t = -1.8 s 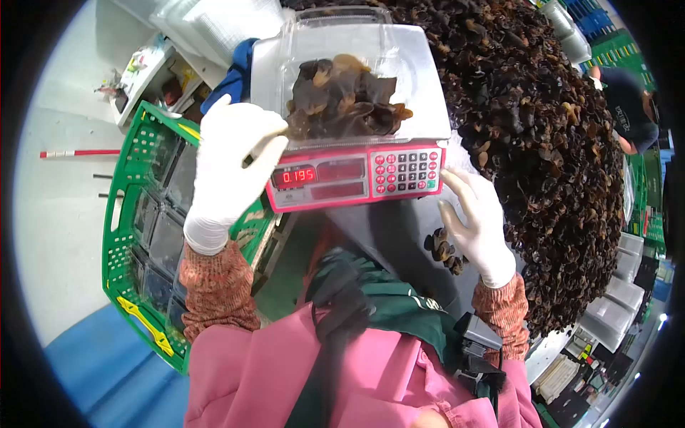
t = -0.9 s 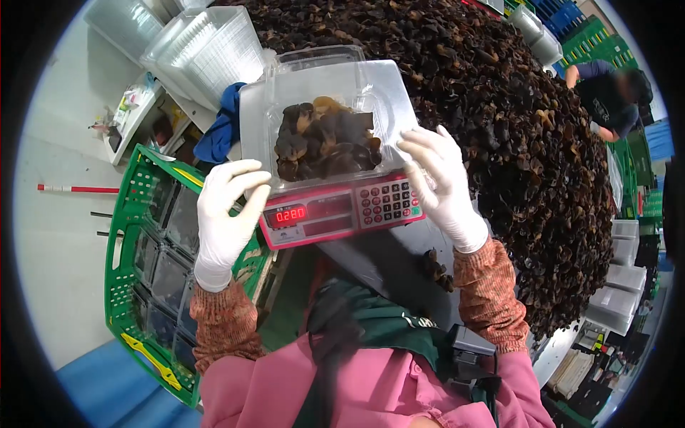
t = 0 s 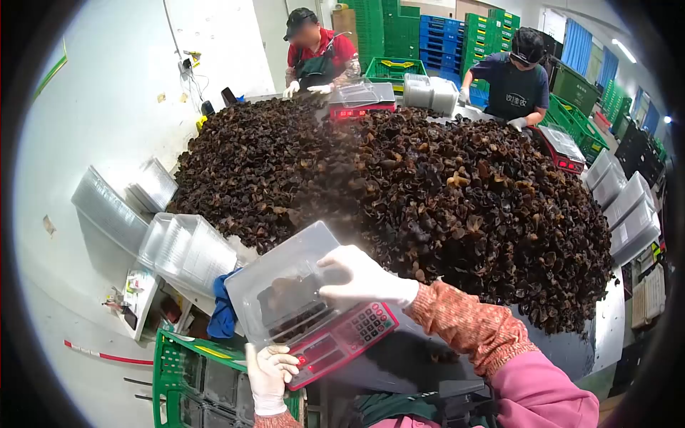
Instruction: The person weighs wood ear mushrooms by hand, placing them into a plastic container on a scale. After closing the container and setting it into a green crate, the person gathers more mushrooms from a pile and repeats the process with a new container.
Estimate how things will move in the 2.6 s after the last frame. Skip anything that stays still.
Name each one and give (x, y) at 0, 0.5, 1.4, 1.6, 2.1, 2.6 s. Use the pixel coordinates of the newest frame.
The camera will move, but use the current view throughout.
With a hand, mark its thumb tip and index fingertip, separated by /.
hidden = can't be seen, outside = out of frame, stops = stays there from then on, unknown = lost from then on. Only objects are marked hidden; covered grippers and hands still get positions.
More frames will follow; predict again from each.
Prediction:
clear plastic clamshell container: (291, 302) (296, 300) (311, 314) (314, 316) (312, 326) (190, 370)
left hand: (245, 343)/(280, 349) (262, 339)/(277, 344) (273, 352)/(288, 359) (278, 353)/(291, 358) (290, 369)/(292, 354) (200, 404)/(200, 396)
right hand: (325, 289)/(324, 266) (334, 298)/(334, 290) (352, 320)/(355, 326) (356, 320)/(360, 322) (370, 335)/(374, 328) (361, 345)/(350, 336)

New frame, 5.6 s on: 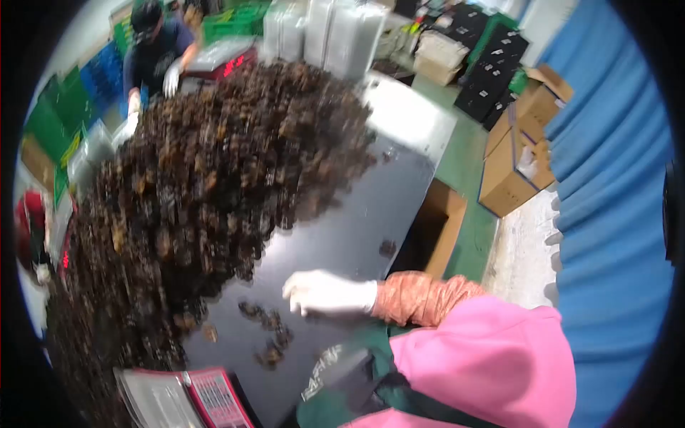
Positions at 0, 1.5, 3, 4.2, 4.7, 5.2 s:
handful of wood ear mushrooms: (269, 333) (275, 337) outside stops
small wood ear mushroom piece: hidden (316, 352) (249, 376) outside hidden hidden
left hand: (187, 421)/(170, 417) (272, 332)/(264, 321) (223, 378)/(239, 364) outside (231, 372)/(228, 367) (262, 355)/(259, 349)
right hand: (295, 297)/(288, 297) (337, 262)/(330, 257) (278, 359)/(259, 359) (291, 354)/(278, 355) (277, 343)/(268, 345) (283, 349)/(278, 353)

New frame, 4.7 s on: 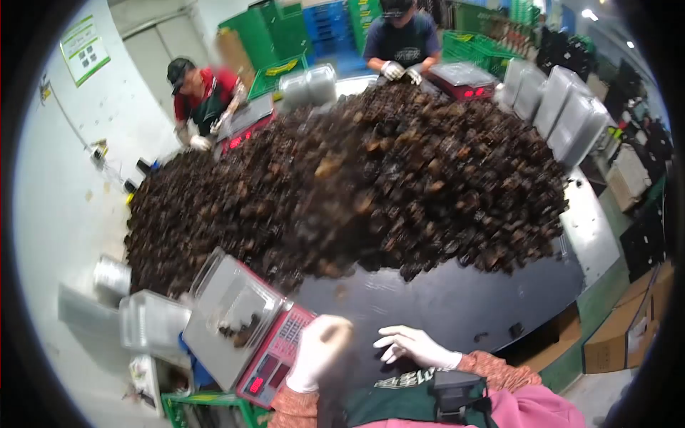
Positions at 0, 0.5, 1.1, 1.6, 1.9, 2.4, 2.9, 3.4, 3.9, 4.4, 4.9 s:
left hand: (346, 331)/(347, 326) (373, 337)/(374, 332) (358, 343)/(351, 330) unknown
right hand: (393, 338)/(380, 334) (390, 345)/(380, 345) (389, 381)/(382, 378) (404, 374)/(393, 370) (415, 372)/(404, 363) (468, 325)/(465, 320) (437, 327)/(440, 301) (520, 325)/(533, 307) (543, 323)/(557, 311) (361, 350)/(355, 324) (387, 329)/(388, 301)

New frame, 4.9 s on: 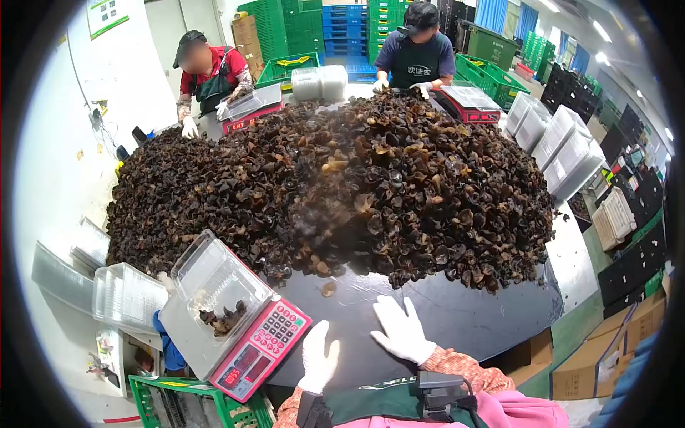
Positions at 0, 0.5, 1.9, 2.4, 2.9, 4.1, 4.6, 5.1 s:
left hand: (337, 343)/(325, 324) (336, 342)/(327, 326) (336, 342)/(330, 327) (335, 341)/(330, 326) (338, 342)/(333, 325) (341, 340)/(336, 322) (339, 341)/(335, 325) (350, 319)/(333, 296)
right hand: (374, 332)/(378, 305) (473, 332)/(491, 310) (473, 319)/(493, 297) (528, 344)/(537, 347) (492, 269)/(503, 247) (445, 307)/(446, 291) (408, 331)/(407, 311) (414, 315)/(423, 289)

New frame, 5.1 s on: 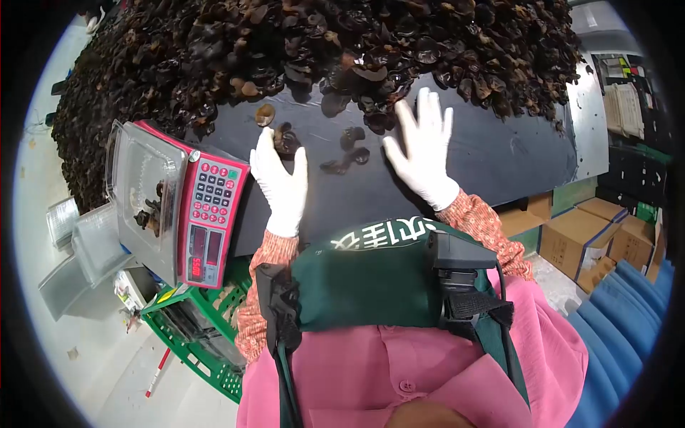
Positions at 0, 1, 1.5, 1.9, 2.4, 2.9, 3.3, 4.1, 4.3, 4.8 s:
cluster of brown wood ear mushrooms: (286, 141) (304, 164) stops
dark curled wood ear mushroom: (424, 101) (424, 101) (424, 101) (424, 101) (436, 122) (418, 108) (428, 107) hidden hidden hidden
left hand: (300, 153)/(267, 128) (295, 178)/(287, 151) stops
right hand: (391, 138)/(401, 101) (343, 196)/(327, 168) (378, 181)/(361, 170) (446, 118)/(445, 94) (447, 130)/(443, 122) (437, 129)/(437, 110) (425, 115)/(426, 103) (383, 143)/(378, 132) (371, 150)/(364, 123) (365, 70)/(367, 60)

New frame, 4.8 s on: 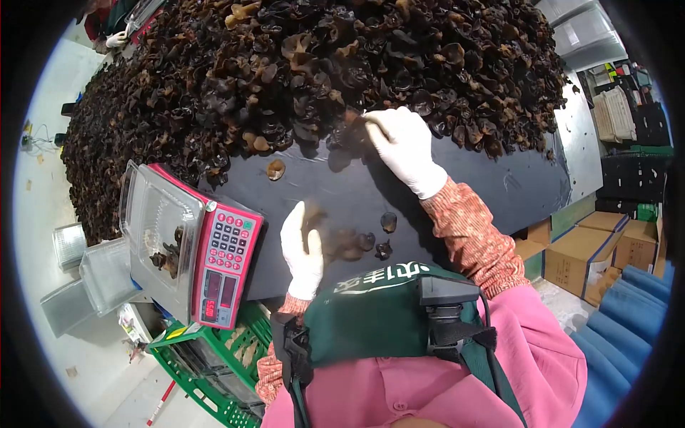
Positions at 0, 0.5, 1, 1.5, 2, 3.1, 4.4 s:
reddish brown wood ear mushroom: hidden hidden (362, 122) (382, 131) (392, 112) hidden hidden
right hand: (368, 129)/(368, 119) (385, 140)/(380, 148) (381, 144)/(377, 128) (403, 134)/(398, 124) (412, 119)/(406, 126) (387, 154)/(385, 150) (349, 170)/(349, 162)

